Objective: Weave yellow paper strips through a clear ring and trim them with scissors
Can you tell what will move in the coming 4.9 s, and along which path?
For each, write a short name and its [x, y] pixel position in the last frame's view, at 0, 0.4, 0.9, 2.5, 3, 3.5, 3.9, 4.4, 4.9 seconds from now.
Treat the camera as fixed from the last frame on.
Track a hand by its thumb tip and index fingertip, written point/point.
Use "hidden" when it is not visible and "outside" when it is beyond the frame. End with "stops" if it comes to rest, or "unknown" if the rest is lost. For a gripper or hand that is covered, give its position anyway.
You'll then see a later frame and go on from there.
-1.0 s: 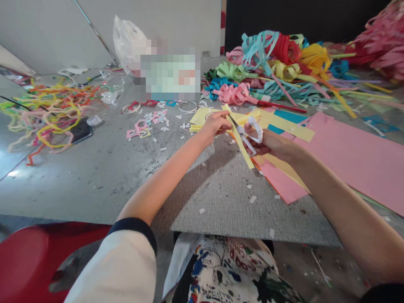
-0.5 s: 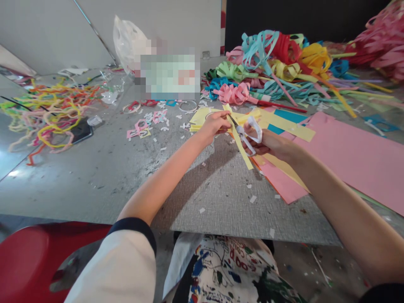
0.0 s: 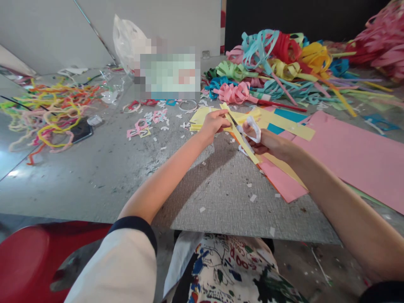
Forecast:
left hand: [229, 126]/[231, 113] [230, 126]/[233, 115] [230, 127]/[234, 115] [232, 127]/[233, 111] [228, 124]/[230, 111] [228, 123]/[231, 112] [227, 123]/[228, 112] [226, 119]/[226, 113] [223, 120]/[225, 114]
right hand: [234, 124]/[254, 140] [234, 124]/[254, 139] [234, 125]/[253, 139] [234, 135]/[250, 141] [229, 136]/[245, 142] unknown

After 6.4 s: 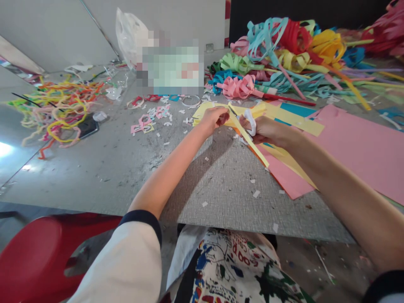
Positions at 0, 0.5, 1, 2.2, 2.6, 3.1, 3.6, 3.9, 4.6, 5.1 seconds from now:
white-handled scissors: [244, 123] hidden [242, 123] [253, 117] [268, 119] [264, 124] stops
yellow paper strip: [246, 136] [246, 136] [246, 137] [244, 144] [243, 139] [240, 137] [243, 131] [244, 126] [239, 123] [237, 120]
left hand: [228, 111]/[226, 114] [228, 114]/[226, 117] [229, 113]/[227, 116] [229, 116]/[230, 120] [228, 113]/[227, 113] [230, 115]/[227, 116] [236, 112]/[236, 112] [238, 107]/[243, 111] [246, 129]/[242, 130] [229, 130]/[231, 126]
right hand: [227, 123]/[247, 129] [226, 123]/[244, 126] [227, 120]/[244, 131] [251, 121]/[262, 128] [270, 125]/[280, 123] [243, 133]/[249, 128] [241, 116]/[240, 117] [237, 114]/[243, 112] [249, 109]/[256, 103] [250, 116]/[256, 108]

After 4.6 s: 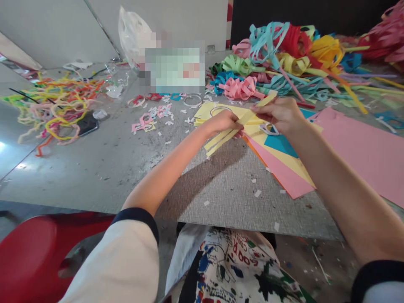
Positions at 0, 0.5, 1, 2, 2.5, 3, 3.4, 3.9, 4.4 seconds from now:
yellow paper strip: [241, 124] [238, 121] [231, 123] [224, 101] [224, 105] [223, 112] [228, 110] hidden hidden
yellow paper strip: hidden hidden hidden hidden hidden hidden hidden [239, 108] [282, 61]
clear ring: [220, 112] [220, 112] [220, 112] [229, 110] [250, 74] [231, 102] [232, 113] [229, 109] [229, 109]
left hand: [248, 130]/[243, 130] [230, 130]/[232, 126] [228, 125]/[227, 127] [216, 111]/[219, 111] [216, 110]/[220, 111] [214, 112]/[217, 110] [222, 116]/[225, 117] [223, 96]/[230, 91] [237, 95]/[241, 104]
right hand: [250, 110]/[258, 104] [251, 117]/[257, 109] [244, 115]/[251, 109] [229, 113]/[233, 112] [244, 93]/[249, 92] [235, 111]/[236, 112] [237, 120]/[237, 117] [238, 112]/[243, 110] [252, 78]/[255, 88]

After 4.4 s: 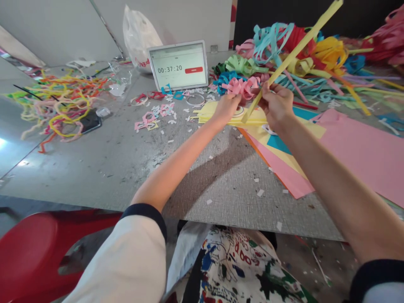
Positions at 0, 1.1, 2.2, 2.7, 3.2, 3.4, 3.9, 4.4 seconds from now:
white-handled scissors: [270, 128] [270, 128] [274, 119] [273, 120] [271, 117] [274, 112] [272, 106] [266, 119]
yellow paper strip: [287, 61] [256, 91] [245, 93] [248, 95] [252, 99] [253, 100] [245, 99] [236, 98]
left hand: [241, 95]/[244, 104] [247, 128]/[249, 132] [240, 135]/[243, 130] [240, 136]/[244, 132] [239, 139]/[245, 135] [240, 140]/[245, 136] [237, 135]/[245, 132] [240, 126]/[245, 118]
right hand: [256, 78]/[258, 89] [246, 118]/[250, 117] [280, 125]/[285, 120] [277, 126]/[281, 125] [280, 124]/[279, 124] [284, 121]/[287, 121] [275, 120]/[273, 120] [258, 124]/[269, 132]

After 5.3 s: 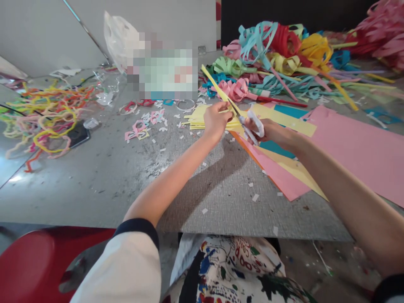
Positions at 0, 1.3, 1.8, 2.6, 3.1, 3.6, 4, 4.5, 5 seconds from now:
white-handled scissors: [246, 123] [239, 131] [237, 132] [239, 131] [239, 129] [237, 129] stops
yellow paper strip: [222, 94] [219, 101] [217, 101] [219, 102] [222, 107] [221, 107] [222, 107] [223, 109] [223, 111]
left hand: [231, 114]/[235, 104] [225, 119]/[227, 106] [225, 119]/[226, 106] [228, 119]/[226, 105] [227, 122]/[227, 110] [222, 118]/[224, 106] [223, 117]/[223, 104] [224, 114]/[223, 109] [222, 116]/[224, 105]
right hand: [236, 119]/[254, 139] [226, 130]/[242, 140] [223, 131]/[240, 140] [226, 134]/[239, 142] [224, 129]/[239, 140] [225, 131]/[237, 137] [224, 134]/[235, 137] [234, 138]/[236, 136] [222, 128]/[235, 135]

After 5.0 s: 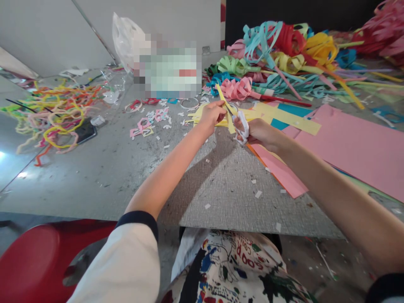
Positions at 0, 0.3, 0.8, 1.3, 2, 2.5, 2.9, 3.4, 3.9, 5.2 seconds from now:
white-handled scissors: [239, 124] [240, 123] [241, 125] [243, 127] [244, 129] [244, 135] [244, 135] [244, 137] [245, 135] [246, 129]
yellow paper strip: [227, 109] [227, 106] [232, 116] [232, 118] [234, 123] [235, 130] [235, 128] [235, 130] hidden [238, 124]
left hand: [225, 114]/[227, 103] [227, 116]/[228, 103] [232, 122]/[229, 115] [230, 117]/[230, 111] [231, 123]/[233, 114] [231, 126]/[232, 116] [234, 125]/[233, 120] [232, 121]/[229, 126] unknown

